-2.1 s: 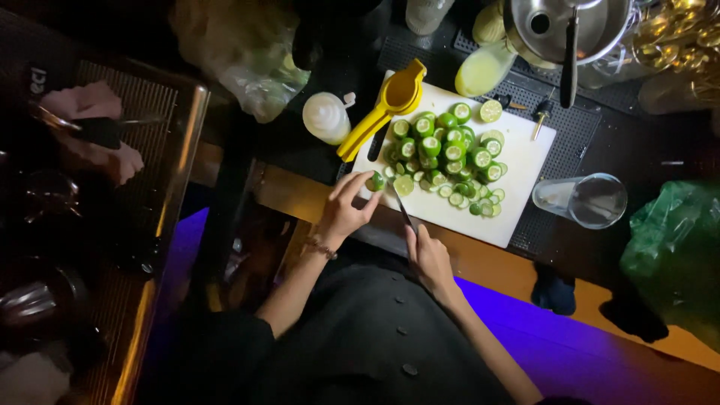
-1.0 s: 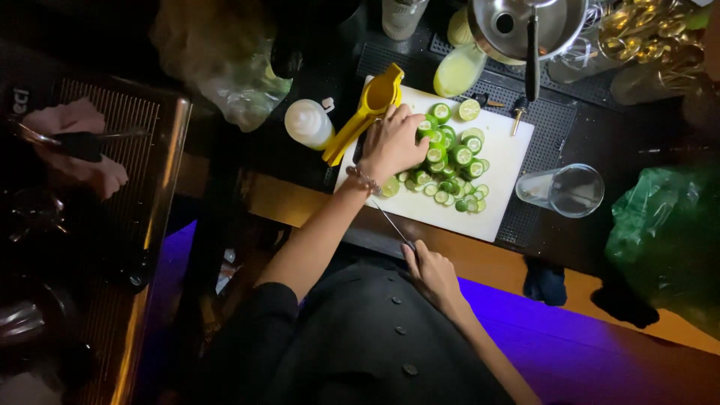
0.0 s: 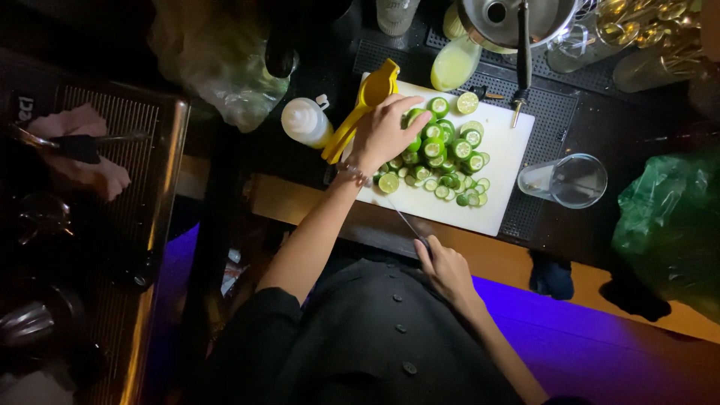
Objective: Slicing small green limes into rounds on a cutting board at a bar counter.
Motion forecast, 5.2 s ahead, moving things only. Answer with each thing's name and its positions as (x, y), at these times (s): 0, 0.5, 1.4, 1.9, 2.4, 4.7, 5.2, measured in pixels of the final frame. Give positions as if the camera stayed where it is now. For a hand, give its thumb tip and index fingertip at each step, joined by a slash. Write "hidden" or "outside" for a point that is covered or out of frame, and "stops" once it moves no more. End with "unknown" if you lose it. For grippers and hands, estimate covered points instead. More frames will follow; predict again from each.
black-handled knife: (414, 231) (448, 214) (412, 238) (442, 243) (450, 250) hidden hidden
lime half: (415, 117) (412, 86) (412, 86) hidden hidden hidden hidden
lime half: (388, 182) (380, 193) (365, 192) hidden hidden hidden hidden
left hand: (427, 118)/(420, 105) (386, 198)/(378, 180) (368, 202)/(363, 183) (418, 100)/(412, 98) (400, 101)/(404, 89) (658, 200)/(691, 189) (637, 195)/(645, 178)
right hand: (418, 246)/(430, 252) (451, 236)/(455, 241) (420, 258)/(433, 261) (447, 268)/(449, 271) (453, 273)/(454, 276) unknown

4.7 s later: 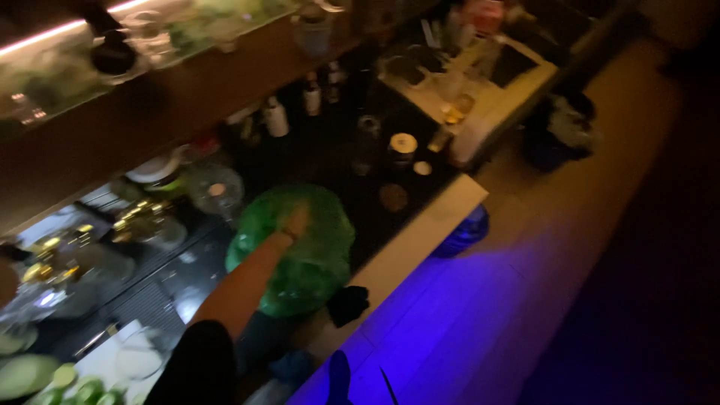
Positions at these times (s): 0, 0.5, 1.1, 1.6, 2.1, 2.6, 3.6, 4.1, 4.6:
black-handled knife: hidden hidden (410, 366) (269, 369) outside outside outside outside outside
small green lime: hidden hidden (295, 222) (149, 389) outside outside outside outside outside
left hand: (314, 206)/(312, 187) (312, 213)/(309, 200) (310, 245)/(307, 221) (138, 404)/(140, 383) outside outside outside outside outside

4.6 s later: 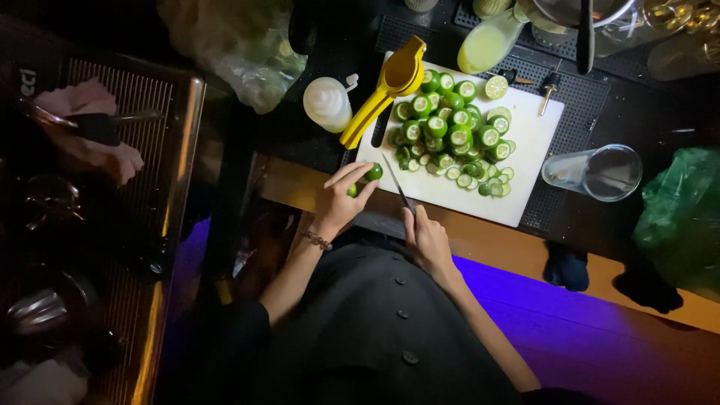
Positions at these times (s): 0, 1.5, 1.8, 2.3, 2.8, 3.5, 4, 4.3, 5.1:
black-handled knife: (399, 189) (394, 198) (391, 193) (397, 201) (404, 197) (406, 214) (426, 229) (430, 222) (404, 208)
small green lime: (374, 172) (375, 172) (377, 171) (378, 173) (366, 167) (378, 175) (437, 114) hidden hidden
lime half: hidden hidden hidden hidden (397, 170) (397, 170) (397, 170) (388, 169) (373, 174)
left hand: (376, 183)/(371, 165) (373, 181)/(367, 164) (373, 181)/(368, 170) (372, 179)/(368, 168) (370, 173)/(365, 157) (375, 182)/(373, 161) (439, 121)/(423, 115) (397, 162)/(385, 161) (372, 183)/(370, 163)
right hand: (409, 212)/(417, 218) (399, 217)/(410, 222) (395, 213)/(408, 216) (397, 214)/(410, 217) (409, 221)/(417, 230) (417, 235)/(429, 238) (432, 250)/(443, 257) (435, 245)/(443, 251) (409, 224)/(422, 229)

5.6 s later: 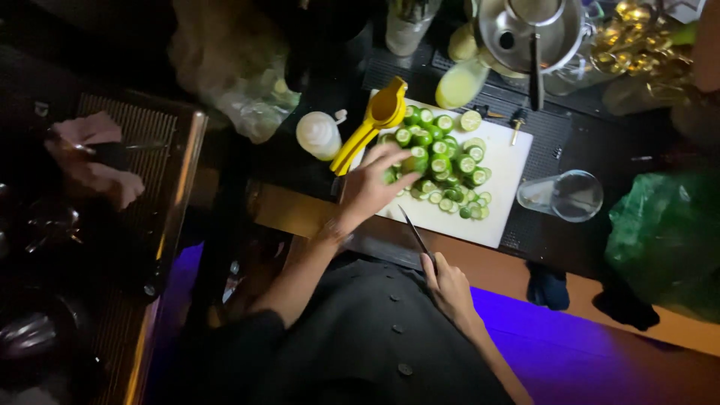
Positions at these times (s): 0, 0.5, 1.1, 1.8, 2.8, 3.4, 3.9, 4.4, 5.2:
black-handled knife: (417, 237) (429, 241) (399, 198) (393, 206) (386, 203) (384, 202) (399, 220) (355, 218) (384, 204)
small green lime: hidden hidden (348, 181) (365, 186) (365, 186) (363, 187) (377, 183) (374, 185) (368, 188)
left hand: (415, 174)/(407, 151) (451, 139)/(447, 138) (345, 183)/(350, 169) (366, 196)/(360, 181) (367, 197)/(363, 183) (365, 194)/(361, 183) (368, 200)/(364, 189) unknown
right hand: (424, 258)/(434, 266) (435, 263)/(442, 271) (402, 217)/(412, 221) (398, 223)/(408, 221) (392, 220)/(400, 222) (393, 222)/(401, 224) (397, 230)/(407, 234) (360, 235)/(368, 239) (389, 224)/(398, 225)

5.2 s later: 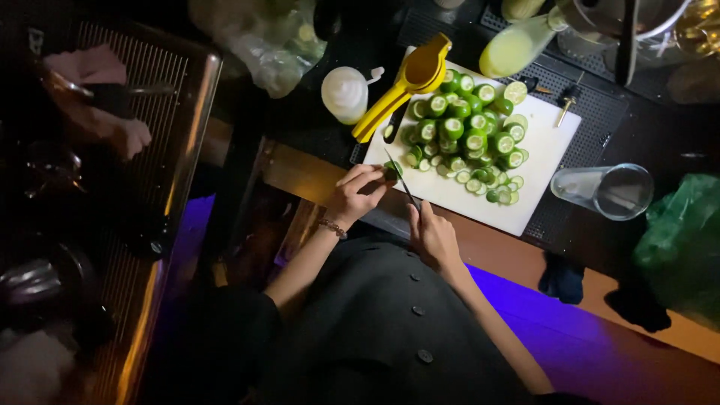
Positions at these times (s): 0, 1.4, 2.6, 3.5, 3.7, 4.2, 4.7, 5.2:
black-handled knife: (406, 189) (408, 196) (426, 221) (447, 215) (438, 213) (413, 200) (415, 203) (406, 200)
small green lime: (391, 171) (377, 170) (449, 93) hidden hidden hidden hidden hidden
lime half: hidden (414, 177) (414, 177) (413, 188) (401, 187) (380, 168) (369, 174) (376, 168)
left hand: (383, 179)/(380, 170) (378, 179)/(368, 160) (454, 103)/(447, 95) (413, 197)/(416, 174) (404, 201)/(406, 176) (385, 175)/(376, 157) (378, 179)/(372, 163) (372, 181)/(370, 164)
right hand: (410, 209)/(419, 211) (416, 216)/(426, 221) (432, 239)/(442, 247) (451, 238)/(457, 244) (441, 231)/(443, 227) (418, 220)/(427, 224) stops

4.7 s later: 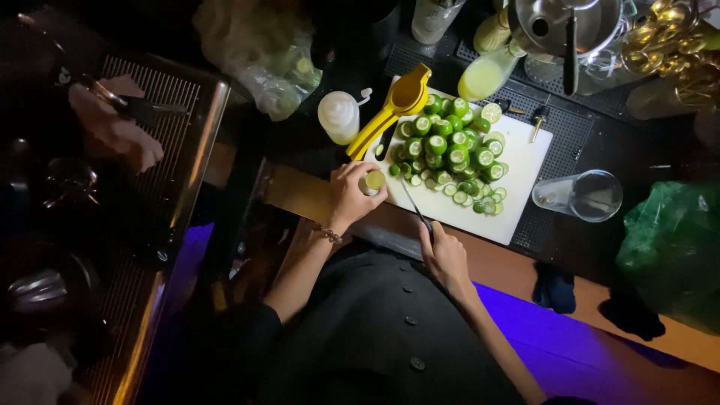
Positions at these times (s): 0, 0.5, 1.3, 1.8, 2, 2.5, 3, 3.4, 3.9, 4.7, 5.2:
black-handled knife: (417, 210) (409, 207) (409, 212) (443, 267) (442, 299) (501, 357) (546, 390) (559, 346) (525, 269) (478, 206) (478, 206)
lime half: (374, 181) (381, 176) (379, 178) (430, 167) hidden hidden hidden hidden hidden hidden hidden
small green lime: hidden hidden hidden hidden hidden hidden hidden (622, 325) (473, 228) (461, 199) (462, 199)
left hand: (383, 186)/(378, 170) (378, 187)/(376, 170) (377, 189)/(378, 173) (436, 180)/(429, 158) (447, 171)/(440, 151) (649, 333)/(663, 327) (673, 287)/(679, 278) (628, 330)/(626, 311) (465, 233)/(463, 214) (466, 207)/(458, 194) (465, 205)/(456, 195)
right hand: (422, 227)/(429, 231) (418, 225)/(426, 230) (418, 232)/(431, 236) (452, 293)/(449, 281) (445, 316)/(445, 315) (497, 375)/(488, 378) outside (564, 367)/(559, 357) (524, 283)/(525, 275) (491, 224)/(498, 226) (493, 226)/(503, 227)

